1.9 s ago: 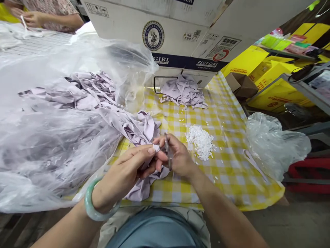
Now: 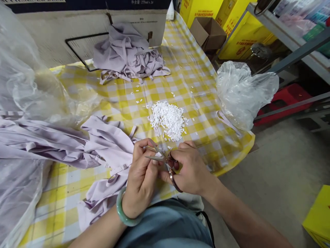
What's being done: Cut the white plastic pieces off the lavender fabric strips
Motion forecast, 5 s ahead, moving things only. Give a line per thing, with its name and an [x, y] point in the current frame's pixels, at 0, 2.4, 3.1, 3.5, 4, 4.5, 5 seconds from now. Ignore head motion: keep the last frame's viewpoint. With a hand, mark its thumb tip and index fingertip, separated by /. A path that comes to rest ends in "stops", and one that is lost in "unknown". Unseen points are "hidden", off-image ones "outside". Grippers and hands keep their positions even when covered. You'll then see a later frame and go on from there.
metal scissors: [168, 162] hidden hidden [147, 192] [100, 173] [149, 169] [159, 169]
lavender fabric piece: [106, 193] outside hidden [82, 144] [77, 145] [107, 143] [114, 144]
lavender fabric piece: [106, 141] hidden [70, 191] stops

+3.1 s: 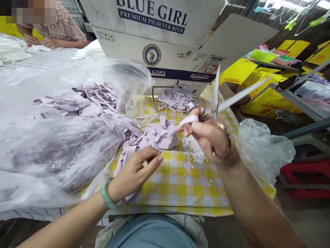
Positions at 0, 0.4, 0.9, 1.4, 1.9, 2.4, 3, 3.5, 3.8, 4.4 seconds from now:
metal scissors: [216, 112] [185, 178] [164, 156] [184, 168] [188, 173] [189, 174] [198, 176] [184, 168] [162, 183] hidden
lavender fabric piece: [160, 136] [158, 138] [161, 137] [167, 143] [169, 145] [171, 145] [174, 147] [168, 151] [163, 154] [158, 155]
left hand: [156, 152]/[159, 157] [165, 150]/[168, 151] [156, 144]/[162, 154] [173, 154]/[176, 166] [182, 161]/[187, 172] [184, 164]/[189, 174] [194, 162]/[195, 173] [160, 159]/[160, 169] [153, 137]/[159, 139] [160, 131]/[156, 135]
right hand: [191, 123]/[194, 126] [171, 179]/[173, 175] [149, 151]/[155, 151] [173, 173]/[183, 168] [175, 179]/[188, 180] [178, 179]/[191, 184] [190, 174]/[199, 187] [174, 170]/[180, 168] [162, 186]/[164, 176] unknown

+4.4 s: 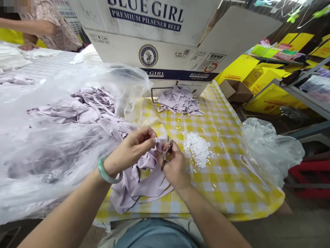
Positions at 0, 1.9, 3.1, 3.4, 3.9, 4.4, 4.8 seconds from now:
metal scissors: hidden hidden [200, 198] [198, 180] [177, 160] [180, 161] [172, 168]
lavender fabric piece: [156, 165] [199, 184] [179, 94] stops
lavender fabric piece: [125, 187] [125, 187] [155, 182] [157, 180] [163, 175] [161, 171] [158, 186]
left hand: [158, 138]/[155, 141] [180, 160]/[177, 164] [148, 158]/[154, 157] [159, 152]/[161, 150] [158, 166]/[157, 169] [164, 172]/[168, 180] [165, 165]/[171, 173]

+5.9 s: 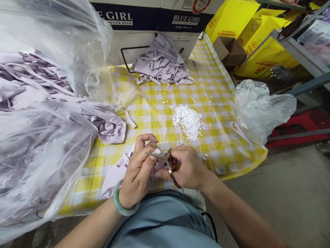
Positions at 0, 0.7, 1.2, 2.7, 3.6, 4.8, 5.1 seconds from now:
metal scissors: [167, 158] [192, 147] [198, 150] [157, 135] [154, 154] [165, 157] [167, 156]
lavender fabric piece: [124, 171] [148, 158] [154, 163] [152, 160] [147, 174] [153, 168] [156, 169]
left hand: [154, 152]/[160, 165] [187, 137]/[189, 148] [141, 141]/[145, 144] [138, 154]/[134, 146] [132, 145]/[143, 158] [153, 151]/[158, 168] [158, 149]/[161, 165]
right hand: [153, 174]/[172, 169] [187, 151]/[195, 159] [184, 152]/[192, 154] [143, 141]/[142, 137] [135, 165]/[144, 159] [150, 175]/[171, 167] [155, 172]/[177, 167]

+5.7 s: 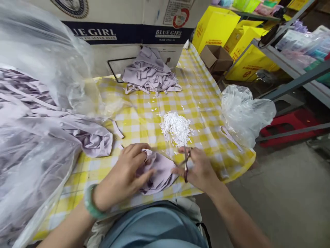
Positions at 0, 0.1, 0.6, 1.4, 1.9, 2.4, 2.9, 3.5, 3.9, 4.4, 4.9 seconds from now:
metal scissors: [186, 160] [167, 179] [160, 59] [126, 114] [144, 148] [144, 138] [141, 163] [147, 158] [166, 161] [169, 161] [175, 162]
lavender fabric piece: [157, 172] [151, 170] [143, 66] stops
lavender fabric piece: [94, 138] [94, 138] [94, 138] [97, 137] [120, 151] [114, 152] [112, 151] [108, 150] [113, 153] [115, 152] [116, 152]
left hand: [153, 169]/[151, 168] [140, 180]/[144, 169] [129, 62]/[125, 45] [92, 127]/[101, 130] [135, 185]/[138, 186] [127, 178]/[132, 187] [118, 171]/[121, 184] [133, 155]/[142, 168] [151, 151]/[154, 165] [157, 151]/[162, 164] [168, 149]/[170, 162]
right hand: [171, 168]/[176, 154] [163, 181]/[163, 161] [150, 66]/[152, 62] [110, 123]/[125, 114] [133, 155]/[144, 147] [129, 153]/[141, 139] [135, 167]/[133, 162] [126, 169]/[139, 159] [155, 169]/[168, 161] [156, 172]/[175, 169] [164, 166]/[180, 169]

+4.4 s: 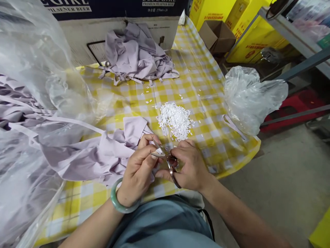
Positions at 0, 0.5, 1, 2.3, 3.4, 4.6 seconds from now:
metal scissors: [169, 160] [176, 160] [204, 152] [156, 135] [144, 139] [173, 158]
lavender fabric piece: [106, 155] [112, 154] [119, 155] [96, 177] [60, 194] [99, 165]
left hand: [155, 151]/[161, 165] [167, 148]/[170, 162] [191, 174]/[189, 178] [111, 178]/[117, 172] [114, 195]/[127, 187] [154, 146]/[161, 158]
right hand: [155, 173]/[176, 168] [163, 165]/[182, 167] [190, 155]/[188, 151] [143, 144]/[148, 135] [121, 148]/[124, 143] [158, 166]/[171, 157]

